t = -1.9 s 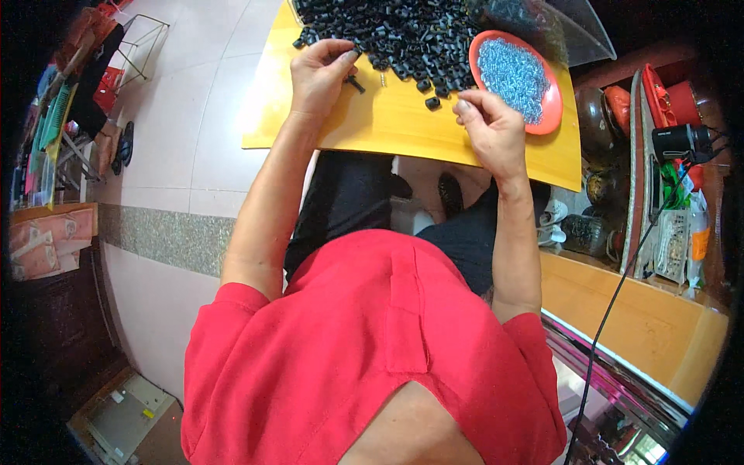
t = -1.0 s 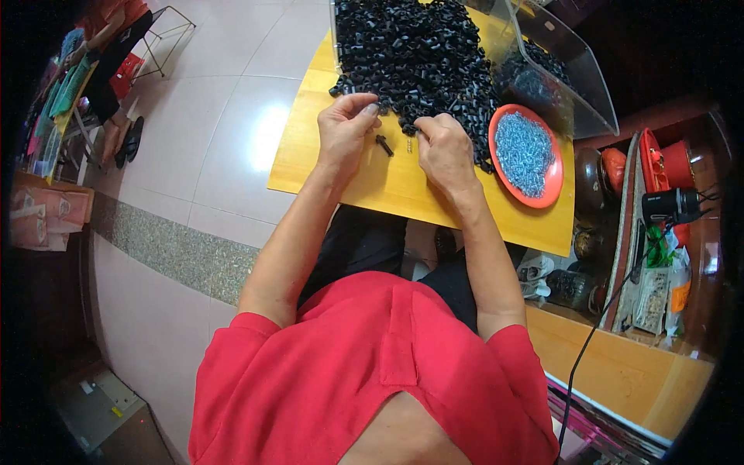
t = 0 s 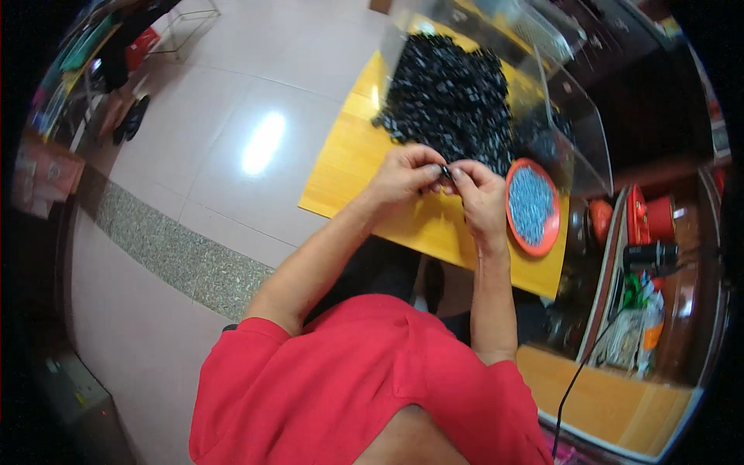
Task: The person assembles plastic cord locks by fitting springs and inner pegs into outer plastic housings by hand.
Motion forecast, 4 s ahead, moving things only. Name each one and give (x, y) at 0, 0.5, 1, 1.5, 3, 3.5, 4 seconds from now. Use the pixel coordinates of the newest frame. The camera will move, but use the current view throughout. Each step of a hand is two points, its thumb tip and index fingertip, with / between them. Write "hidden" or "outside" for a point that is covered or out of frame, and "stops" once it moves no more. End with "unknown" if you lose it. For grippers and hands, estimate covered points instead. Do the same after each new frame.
right hand: (455, 170)/(448, 170) (452, 180)/(447, 172) (458, 179)/(456, 172) (458, 163)/(455, 155) (450, 172)/(448, 168) (449, 176)/(447, 170) (445, 179)/(443, 175)

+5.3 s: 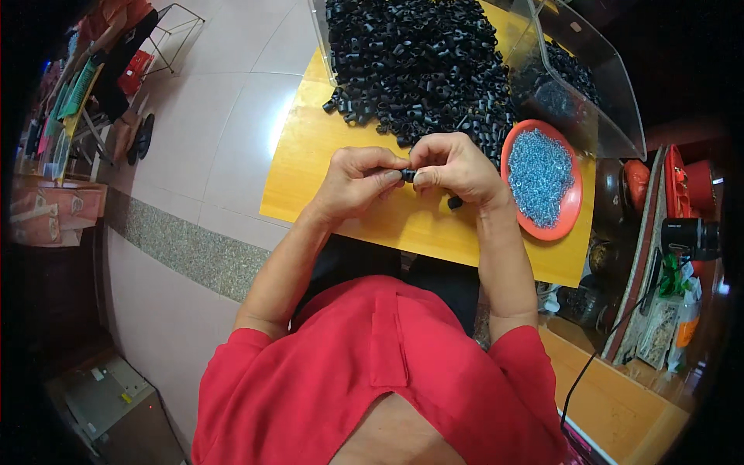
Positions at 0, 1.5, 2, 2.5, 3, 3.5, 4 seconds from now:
black cord lock housing: hidden hidden hidden hidden hidden (393, 184) (379, 159)
left hand: (400, 176)/(407, 170) (376, 130)/(375, 120) (371, 131)/(371, 120) (398, 147)/(399, 136) (399, 146)/(401, 137) (394, 188)/(396, 181) (375, 159)/(381, 156)
right hand: (412, 180)/(414, 170) (570, 197)/(573, 189) (562, 194)/(568, 191) (574, 188)/(577, 186) (565, 180)/(568, 177) (565, 177)/(567, 172) (419, 183)/(418, 181)

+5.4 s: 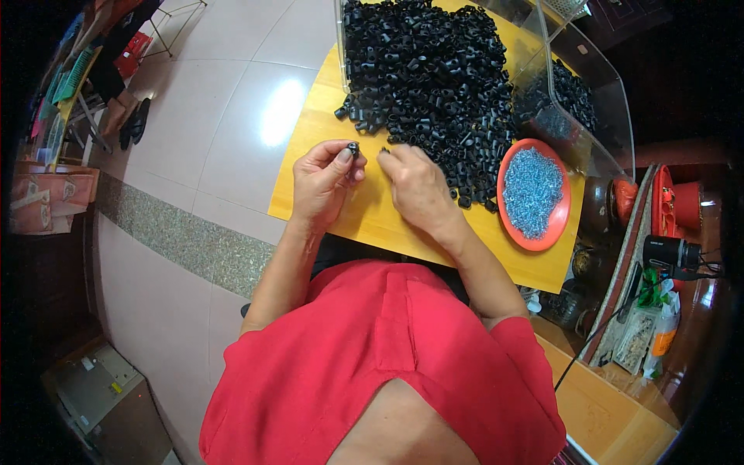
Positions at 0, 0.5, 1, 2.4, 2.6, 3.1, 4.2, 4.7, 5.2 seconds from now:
black cord lock housing: (352, 149) (369, 146) (372, 147) (371, 147) (382, 153) (407, 176) (412, 190) (416, 194) (412, 190)
black cord lock inner peg: hidden hidden hidden (404, 142) (413, 159) (426, 179) (416, 190) (421, 194) (415, 190)
left hand: (346, 152)/(352, 144) (364, 149)/(369, 143) (366, 149)/(371, 143) (367, 151)/(372, 145) (376, 157)/(382, 150) (400, 175)/(406, 167) (405, 191)/(412, 186) stops
right hand: (398, 173)/(389, 169) (405, 145)/(398, 142) (418, 135)/(414, 131) (412, 143)/(409, 135) (420, 156)/(418, 151) (429, 183)/(428, 175) (423, 190)/(422, 187) (423, 198)/(421, 194) (415, 194)/(418, 189)

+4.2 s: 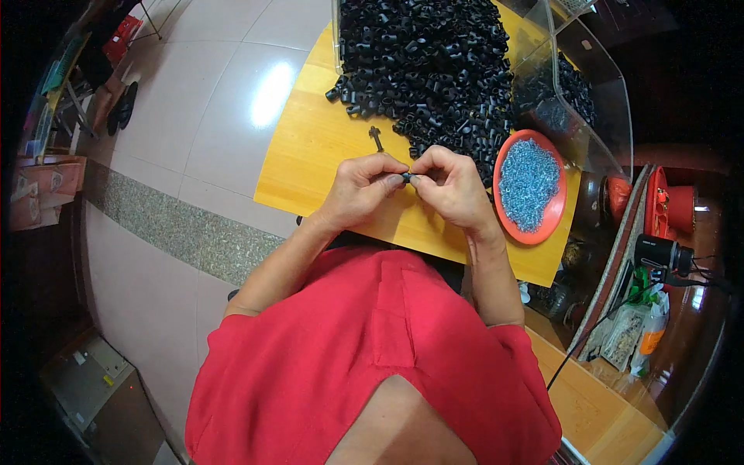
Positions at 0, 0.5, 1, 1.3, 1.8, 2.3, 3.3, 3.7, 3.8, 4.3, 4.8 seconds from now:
black cord lock housing: hidden hidden hidden hidden hidden hidden (336, 96) (333, 111) (328, 114) (331, 111) (334, 121)
left hand: (397, 179)/(405, 173) (397, 184)/(402, 178) (399, 180)/(404, 174) (396, 172)/(400, 156) (390, 175)/(395, 159) (324, 103)/(325, 82) (328, 102)/(332, 94) (349, 116)/(353, 105) (346, 116)/(349, 105) (331, 112)/(332, 100) (334, 125)/(332, 114)
right hand: (417, 178)/(416, 175) (416, 187)/(415, 182) (408, 182)/(411, 177) (550, 117)/(549, 113) (560, 187)/(564, 179) (554, 201)/(558, 183) (555, 210)/(552, 197) (555, 205)/(555, 197) (556, 205)/(557, 196) (555, 194)/(558, 186) (547, 202)/(548, 197)

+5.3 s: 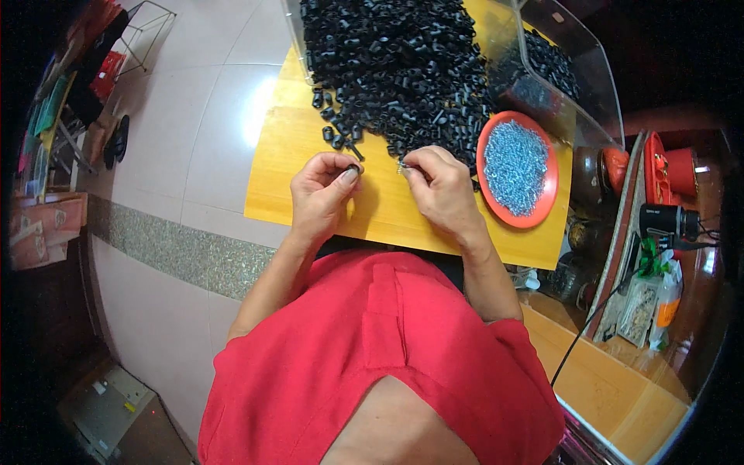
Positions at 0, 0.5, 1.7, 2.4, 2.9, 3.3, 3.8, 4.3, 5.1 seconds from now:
black cord lock housing: (352, 170) (341, 156) (363, 174) (372, 185) (358, 172) (360, 173) (369, 183) (365, 180) (373, 186)
small metal spring: hidden (391, 195) (382, 177) (377, 186) hidden hidden hidden hidden hidden
black cord lock inner peg: hidden hidden hidden hidden hidden (395, 144) (379, 183) (384, 179) (378, 184)
small metal spring: (402, 167) (376, 151) stops
left hand: (353, 172)/(351, 164) (338, 154)/(335, 149) (361, 180)/(360, 168) (370, 192)/(372, 182) (354, 178)/(354, 165) (356, 178)/(355, 167) (362, 184)/(365, 174) (362, 185)/(365, 173) (368, 190)/(373, 181)
right hand: (415, 170)/(413, 163) (410, 175)/(409, 167) (389, 181)/(385, 174) (376, 191)/(376, 181) (405, 155)/(400, 153) (409, 148)/(402, 142) (386, 187)/(385, 178) (389, 181)/(386, 172) (391, 185)/(386, 179)

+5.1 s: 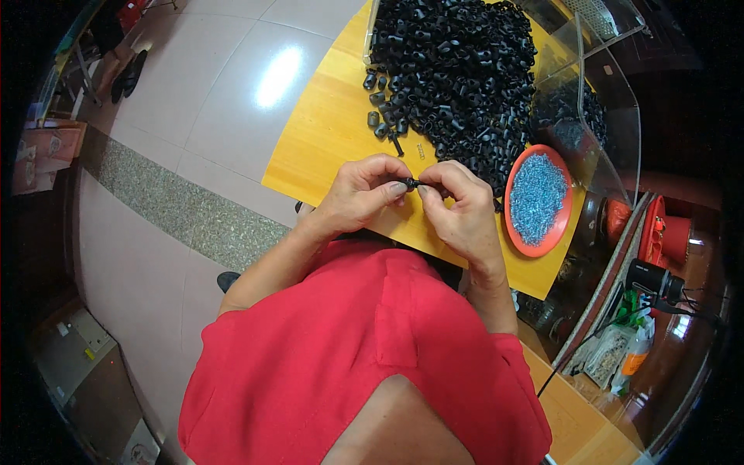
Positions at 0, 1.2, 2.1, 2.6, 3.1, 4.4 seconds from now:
small metal spring: (421, 150) (421, 150) (421, 150) (421, 150) (419, 151) (412, 179)
black cord lock housing: (373, 119) (373, 119) (373, 119) (373, 119) (368, 121) (405, 178)
left hand: (403, 187)/(409, 179) (396, 192)/(403, 185) (402, 186)/(407, 165) (360, 125)/(360, 111) (366, 124)/(367, 115) (400, 184)/(403, 174)
right hand: (430, 188)/(427, 181) (415, 191)/(417, 181) (609, 146)/(619, 143) (424, 160)/(431, 159) (430, 157)/(430, 154) (421, 182)/(422, 172)

